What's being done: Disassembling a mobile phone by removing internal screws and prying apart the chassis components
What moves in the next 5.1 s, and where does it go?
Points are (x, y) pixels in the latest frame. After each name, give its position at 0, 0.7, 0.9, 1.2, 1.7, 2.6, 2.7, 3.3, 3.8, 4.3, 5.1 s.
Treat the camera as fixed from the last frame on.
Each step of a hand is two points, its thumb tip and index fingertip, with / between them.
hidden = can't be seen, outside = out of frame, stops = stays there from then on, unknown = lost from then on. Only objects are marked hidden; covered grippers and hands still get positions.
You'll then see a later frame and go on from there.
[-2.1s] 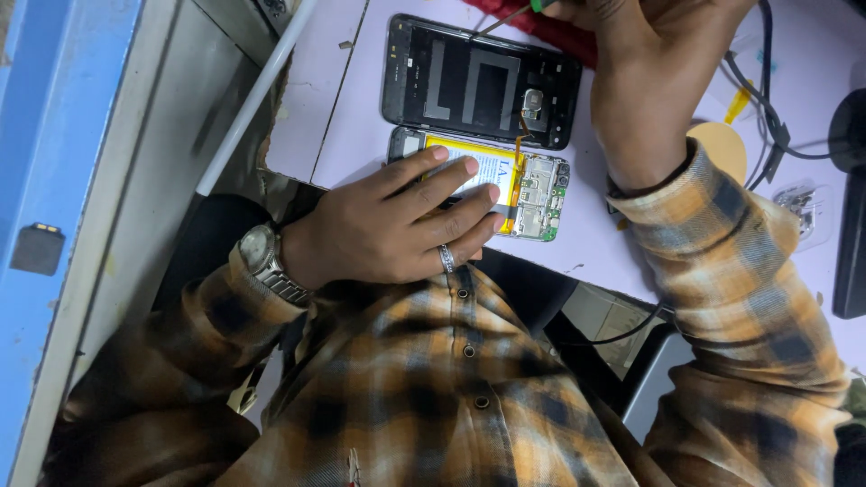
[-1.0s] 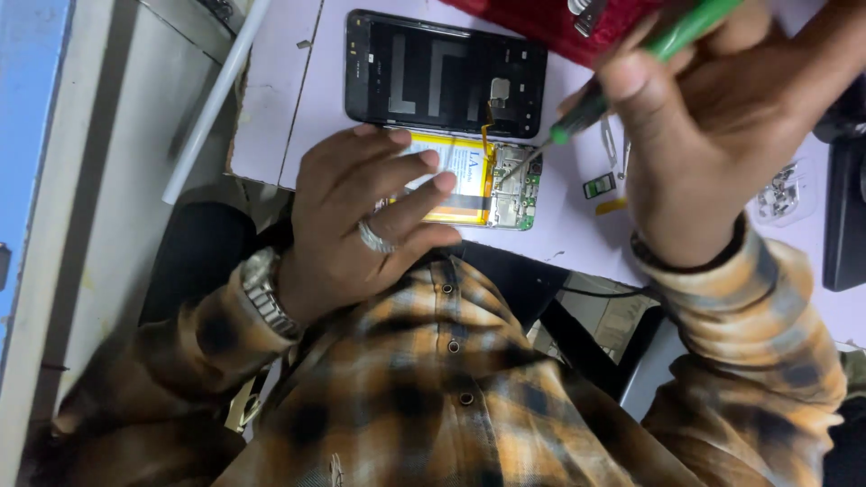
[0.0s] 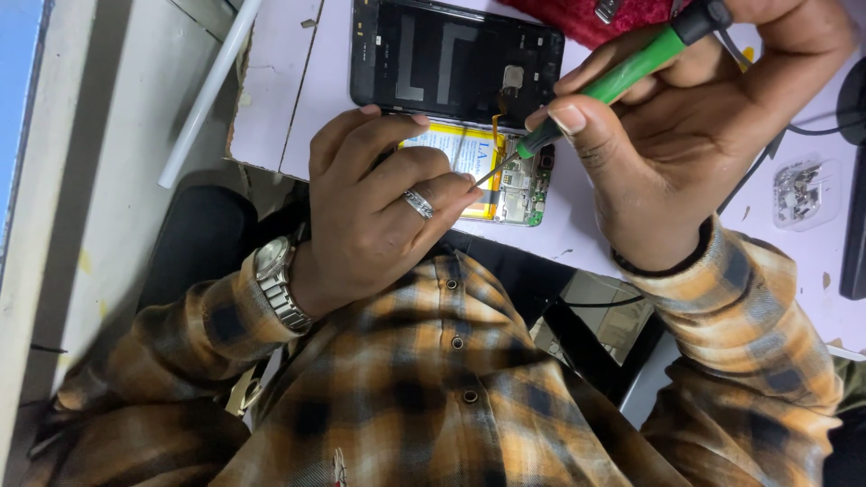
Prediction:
green and black screwdriver: (616, 81) (700, 148) (666, 159) (648, 153) (629, 209) (628, 197) (622, 190) (601, 199) (622, 194) (594, 209) (725, 82)
left hand: (485, 175)/(460, 187) (499, 253)/(467, 189) (495, 252)/(465, 191) (496, 248)/(463, 190) (498, 246)/(465, 190) (498, 245)/(467, 188) (497, 243)/(466, 186) (486, 219)/(462, 186) (483, 217)/(461, 187) (487, 220)/(464, 186) (480, 226)/(463, 189)
right hand: (553, 89)/(734, 13) (615, 144)/(833, 101) (645, 156)/(616, 153) (632, 144)/(604, 142) (596, 251)/(660, 201) (629, 225)/(643, 191) (642, 212)/(637, 189) (596, 228)/(613, 206) (584, 232)/(653, 179) (580, 237)/(624, 232) (650, 84)/(860, 11)

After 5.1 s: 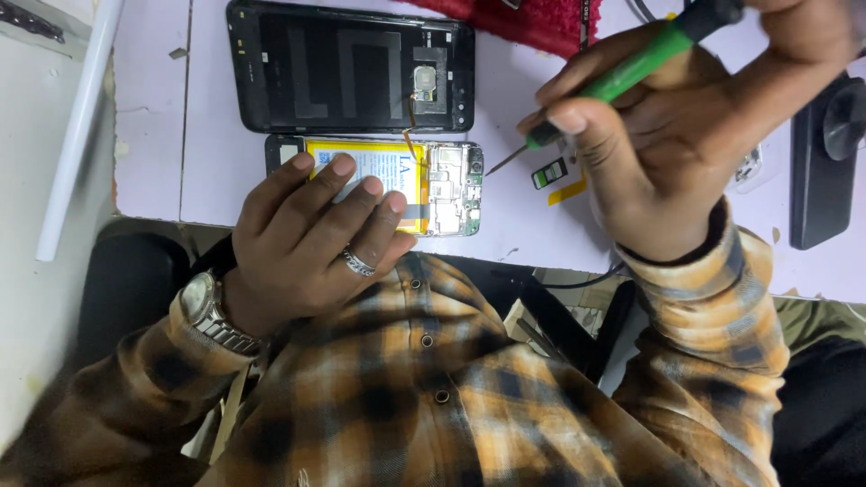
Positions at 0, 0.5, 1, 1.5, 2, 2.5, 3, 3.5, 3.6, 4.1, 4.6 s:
green and black screwdriver: (625, 77) (634, 65) (613, 62) (613, 60) (609, 64) (656, 58) (770, 144) (828, 187) (798, 178) (660, 272) (622, 293)
small clear plastic screw container: (751, 165) (751, 165) (751, 165) (751, 165) (751, 165) (751, 165) (751, 165) (751, 165) (756, 152) (626, 221) (548, 245)
left hand: (418, 237)/(390, 204) (413, 240)/(394, 200) (412, 238)/(395, 200) (411, 237)/(396, 201) (410, 236)/(395, 201) (411, 239)/(402, 201) (396, 249)/(398, 214) (398, 237)/(394, 208) (401, 239)/(397, 208) (508, 306)/(522, 287) (535, 308)/(553, 257)
right hand: (558, 80)/outside (556, 72)/(724, 9) (555, 60)/(703, 10) (551, 58)/(699, 7) (543, 64)/(690, 13) (585, 52)/outside outside (734, 197)/(844, 115) (734, 185)/(805, 143) (605, 269)/(697, 189) (552, 317)/(616, 213)

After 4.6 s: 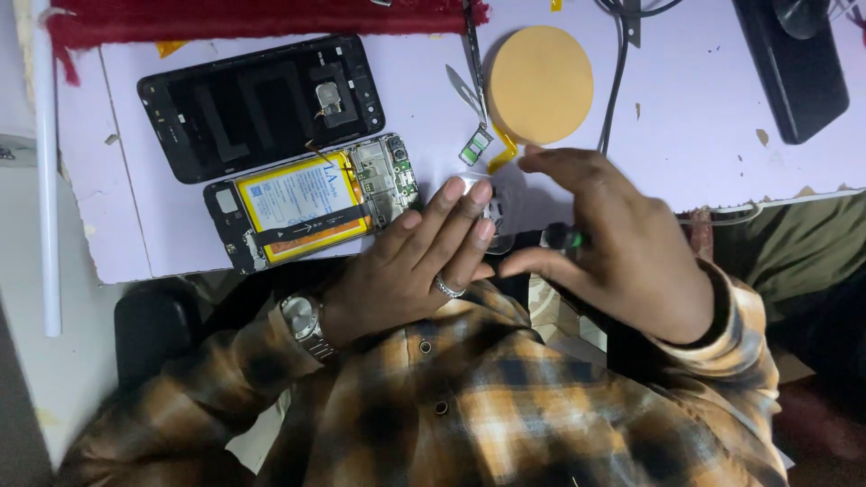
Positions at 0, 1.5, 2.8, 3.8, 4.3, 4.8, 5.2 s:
green and black screwdriver: (563, 238) (686, 128) (673, 172) (599, 149) (628, 213) (605, 273) (602, 272)
left hand: (502, 278)/(491, 222) (480, 259)/(492, 229) (487, 255)/(484, 245) (481, 259)/(478, 240) (467, 272)/(455, 248) (483, 254)/(445, 243) (458, 245)/(447, 252)
right hand: (506, 280)/(533, 162) (641, 133)/(706, 106) (723, 141)/(683, 150) (620, 150)/(603, 133) (683, 247)/(626, 208) (662, 315)/(623, 271) (652, 314)/(606, 275)

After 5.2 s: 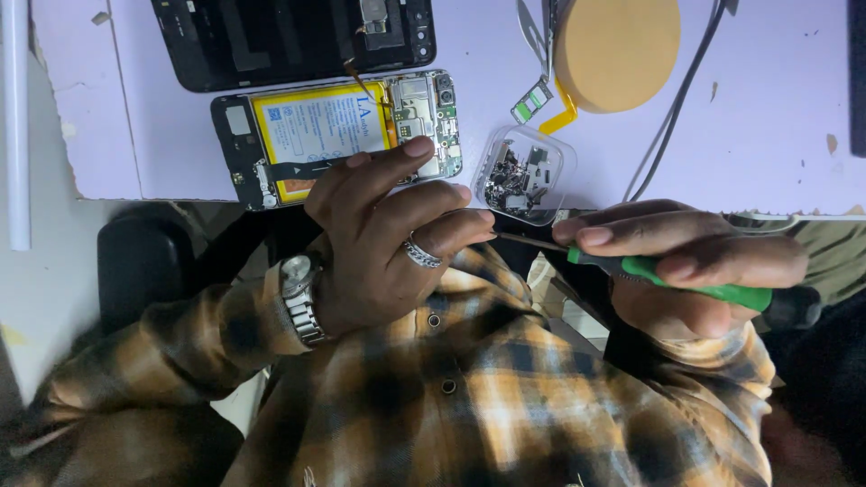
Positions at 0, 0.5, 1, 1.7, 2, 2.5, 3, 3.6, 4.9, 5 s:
green and black screwdriver: (663, 271) (649, 266) (651, 266) (642, 260) (677, 245) outside outside (541, 5) (509, 26) (495, 45)
left hand: (497, 217)/(483, 223) (497, 221)/(488, 224) (494, 217)/(486, 222) (506, 224)/(493, 209) (424, 290)/(428, 207) (435, 215)/(385, 143) (451, 225)/(396, 126) (456, 221)/(392, 129) (453, 221)/(398, 136) (454, 221)/(399, 134)
right hand: (715, 326)/(670, 275) (706, 318)/(665, 263) (704, 318)/(663, 268) (687, 309)/(639, 261) (758, 259)/(670, 243) outside outside (524, 38)/(488, 3) (453, 111)/outside (508, 73)/outside

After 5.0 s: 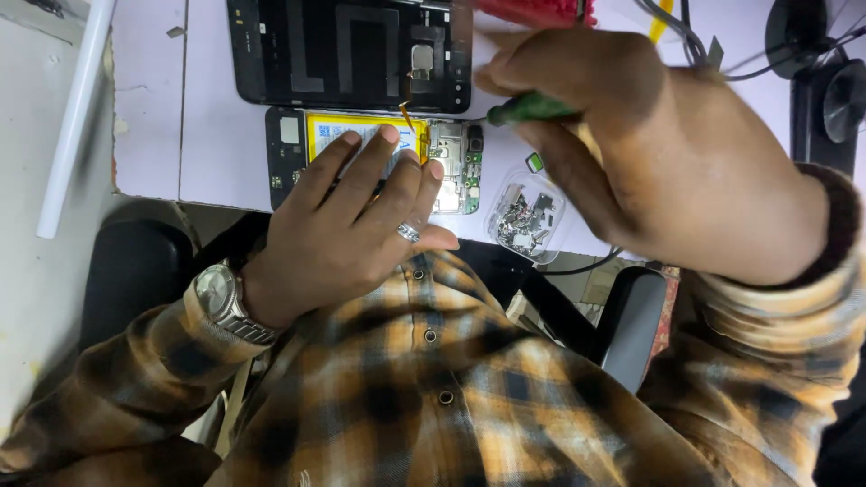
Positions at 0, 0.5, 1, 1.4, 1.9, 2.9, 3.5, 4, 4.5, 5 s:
green and black screwdriver: (539, 107) (546, 100) (556, 77) (555, 109) (573, 79) (590, 230) hidden hidden hidden hidden
left hand: (466, 249)/(434, 167) (466, 251)/(435, 169) (466, 254)/(436, 166) (464, 252)/(435, 168) (466, 267)/(435, 168) (462, 256)/(433, 170) (453, 266)/(437, 178) (454, 257)/(438, 170) (457, 273)/(435, 176) (383, 97)/(349, 55)
right hand: (544, 130)/(514, 59) (541, 116)/(544, 29) (533, 98)/outside (494, 136)/(579, 77) (540, 107)/(565, 34) (521, 275)/(588, 173) unknown

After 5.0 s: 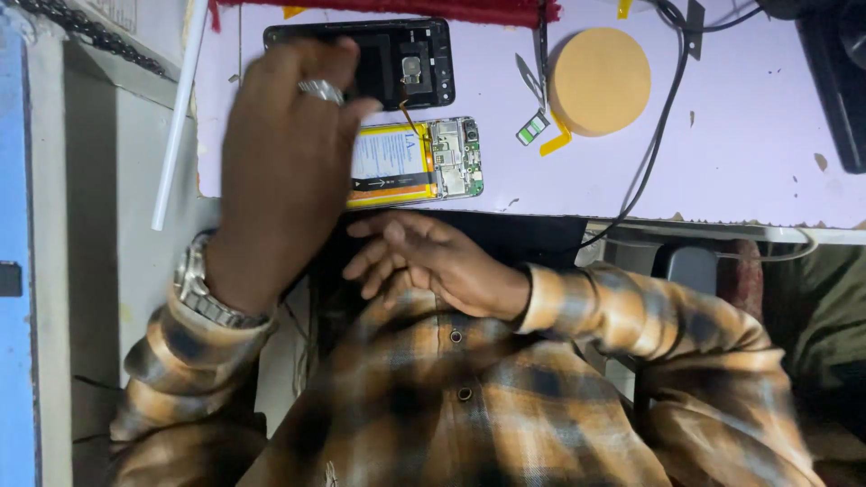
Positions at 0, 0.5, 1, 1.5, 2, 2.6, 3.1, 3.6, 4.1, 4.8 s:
opened phone body with yellow battery: (395, 162) (398, 176) (436, 205) (516, 156) (534, 148) (557, 134) (548, 139) (542, 142) (543, 144) (524, 149)
black phone back cover: (368, 65) (365, 83) (368, 115) (408, 105) (417, 96) (418, 98) (425, 125) (436, 123) (466, 122) (451, 124)
left hand: (373, 94)/(347, 69) (349, 97)/(308, 31) (360, 132)/(327, 113) (370, 140)/(341, 139) (370, 140)/(354, 138) (361, 179)/(354, 149) (374, 213)/(368, 186) (386, 232)/(374, 199) (418, 266)/(388, 186) (437, 258)/(397, 161)
right hand: (392, 232)/(352, 236) (387, 199)/(336, 239) (421, 248)/(392, 264) (509, 207)/(468, 143) (573, 180)/(486, 124) (614, 156)/(515, 108) (602, 149)/(486, 127) (593, 156)/(493, 123) (595, 154)/(518, 122) (577, 183)/(500, 157)

